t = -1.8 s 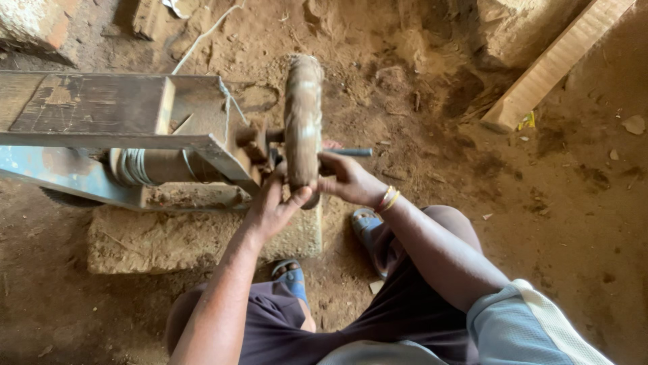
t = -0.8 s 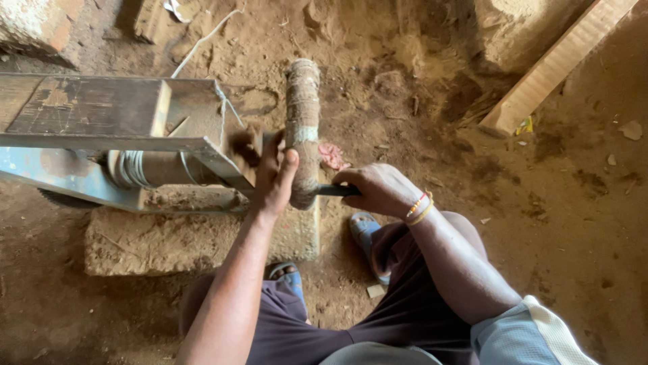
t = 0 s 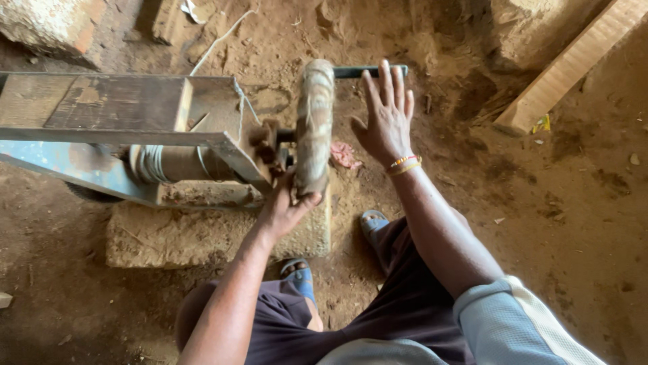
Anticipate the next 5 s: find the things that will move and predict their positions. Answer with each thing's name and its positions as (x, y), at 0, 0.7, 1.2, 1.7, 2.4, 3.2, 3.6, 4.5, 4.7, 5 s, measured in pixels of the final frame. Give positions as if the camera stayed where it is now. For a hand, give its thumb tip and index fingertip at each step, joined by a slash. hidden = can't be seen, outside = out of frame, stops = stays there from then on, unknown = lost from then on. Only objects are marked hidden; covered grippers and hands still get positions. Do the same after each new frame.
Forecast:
left hand: (316, 194)/(314, 168) (314, 193)/(303, 156) (318, 209)/(313, 183) (306, 173)/(306, 162) (299, 170)/(300, 144) (318, 200)/(308, 176) (322, 196)/(308, 167) (321, 198)/(307, 166) (320, 200)/(308, 170) (317, 200)/(310, 173)
right hand: (354, 124)/(367, 76) (311, 205)/(307, 157) (334, 146)/(335, 118) (328, 220)/(325, 171) (329, 151)/(330, 129) (343, 131)/(354, 87) (337, 163)/(349, 126) (362, 131)/(360, 101) (356, 121)/(365, 76) (353, 115)/(367, 65)

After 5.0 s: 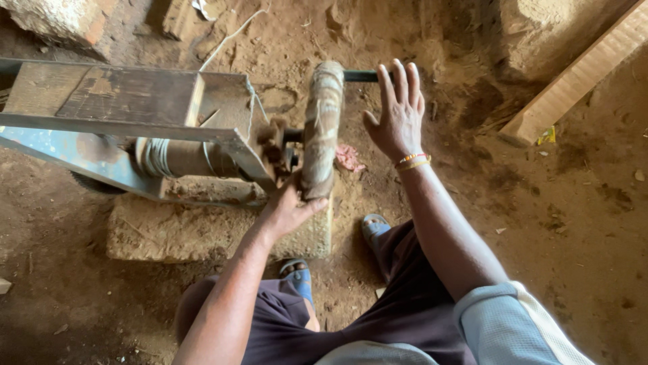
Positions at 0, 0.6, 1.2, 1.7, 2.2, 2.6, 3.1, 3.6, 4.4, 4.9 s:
left hand: (327, 199)/(320, 172) (326, 202)/(317, 172) (326, 196)/(313, 167) (326, 197)/(317, 179) (324, 199)/(316, 174) (326, 195)/(315, 168) (331, 203)/(318, 169) (325, 183)/(323, 173) (306, 171)/(304, 144) (324, 189)/(319, 167)
right hand: (366, 116)/(384, 67) (356, 174)/(357, 137) (355, 212)/(349, 197) (371, 144)/(368, 114) (363, 124)/(377, 73) (337, 215)/(325, 166) (345, 160)/(333, 133) (349, 205)/(343, 169) (357, 166)/(357, 149) (368, 124)/(386, 76)

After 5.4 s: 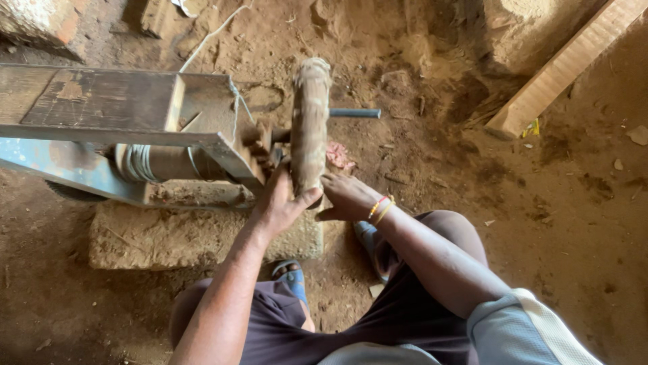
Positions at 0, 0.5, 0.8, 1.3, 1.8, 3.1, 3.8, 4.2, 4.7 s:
left hand: (318, 187)/(307, 159) (325, 211)/(314, 177) (316, 195)/(308, 177) (309, 155)/(302, 139) (303, 172)/(307, 154) (318, 191)/(304, 165) (326, 201)/(305, 165) (314, 188)/(304, 171) (308, 182)/(296, 135)
right hand: (317, 221)/(313, 179) (333, 154)/(327, 128) (336, 213)/(332, 177) (326, 230)/(329, 167) (335, 195)/(327, 175) (331, 192)/(327, 143) (327, 167)/(322, 130) (326, 200)/(331, 147) (325, 180)/(327, 146)

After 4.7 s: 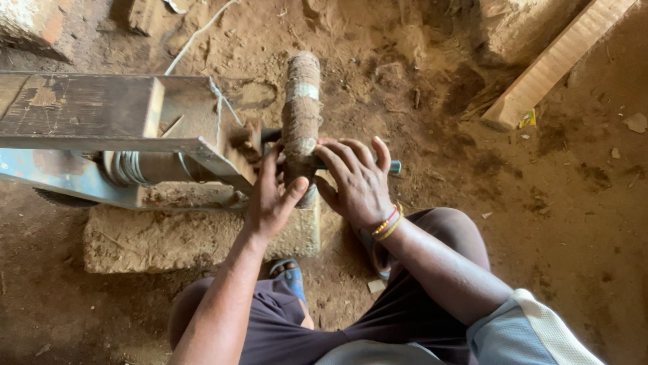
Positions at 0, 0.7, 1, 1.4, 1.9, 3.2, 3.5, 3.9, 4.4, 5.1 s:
left hand: (300, 184)/(288, 136) (312, 193)/(291, 157) (316, 196)/(295, 163) (317, 198)/(296, 157) (311, 194)/(306, 179) (304, 191)/(295, 157) (309, 195)/(297, 157) (310, 198)/(295, 154) (315, 213)/(304, 184) (294, 161)/(286, 130)
right hand: (318, 180)/(319, 146) (332, 131)/(343, 85) (321, 205)/(310, 162) (312, 173)/(305, 145) (323, 180)/(324, 138) (345, 122)/(357, 71) (331, 179)/(331, 131) (308, 212)/(298, 175) (324, 165)/(322, 136) (318, 211)/(324, 145)

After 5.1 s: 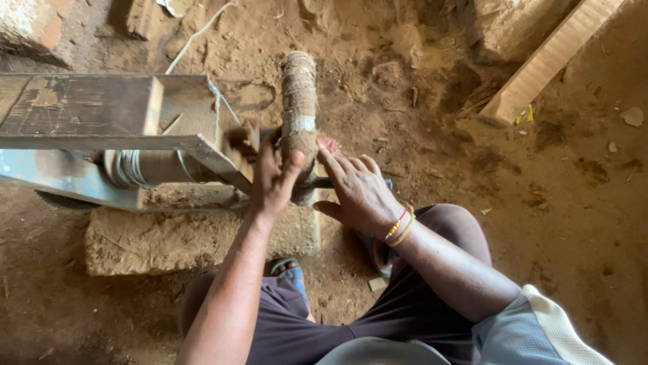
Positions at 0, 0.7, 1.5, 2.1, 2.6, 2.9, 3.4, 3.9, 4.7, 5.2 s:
left hand: (293, 160)/(285, 129) (301, 177)/(302, 171) (311, 196)/(291, 154) (316, 195)/(293, 153) (315, 196)/(300, 156) (319, 202)/(302, 164) (301, 172)/(290, 147) (311, 165)/(280, 118) (320, 187)/(279, 135) (322, 200)/(279, 150)
right hand: (317, 209)/(322, 144) (339, 173)/(337, 157) (338, 119)/(347, 68) (318, 204)/(307, 165) (311, 195)/(299, 162) (322, 153)/(316, 126) (321, 186)/(326, 131) (319, 209)/(325, 172) (334, 145)/(331, 120) (335, 115)/(343, 66)

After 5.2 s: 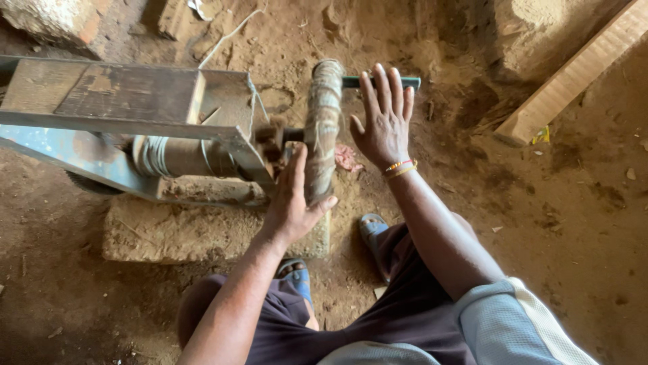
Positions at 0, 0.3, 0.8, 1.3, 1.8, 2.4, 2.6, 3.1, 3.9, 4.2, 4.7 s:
cloth-wrapped winch handwheel with crank handle: (323, 132) (323, 132) (322, 134) (319, 136) (320, 134) (321, 137) (319, 136) (305, 113) (304, 131) (312, 146) (338, 150)
left hand: (336, 200)/(299, 148) (332, 197)/(296, 147) (333, 193)/(295, 141) (335, 195)/(295, 142) (333, 197)/(294, 145) (327, 200)/(298, 144) (329, 195)/(295, 142) (310, 195)/(284, 155) (298, 242)/(289, 223) (310, 258)/(299, 237) (321, 269)/(314, 248)
right hand: (353, 119)/(365, 73) (349, 150)/(362, 117) (345, 190)/(354, 157) (357, 209)/(347, 198) (360, 147)/(359, 111) (358, 109)/(369, 67) (346, 145)/(357, 118) (302, 178)/(311, 139) (297, 167)/(302, 136) (307, 175)/(312, 142) (348, 145)/(341, 128)

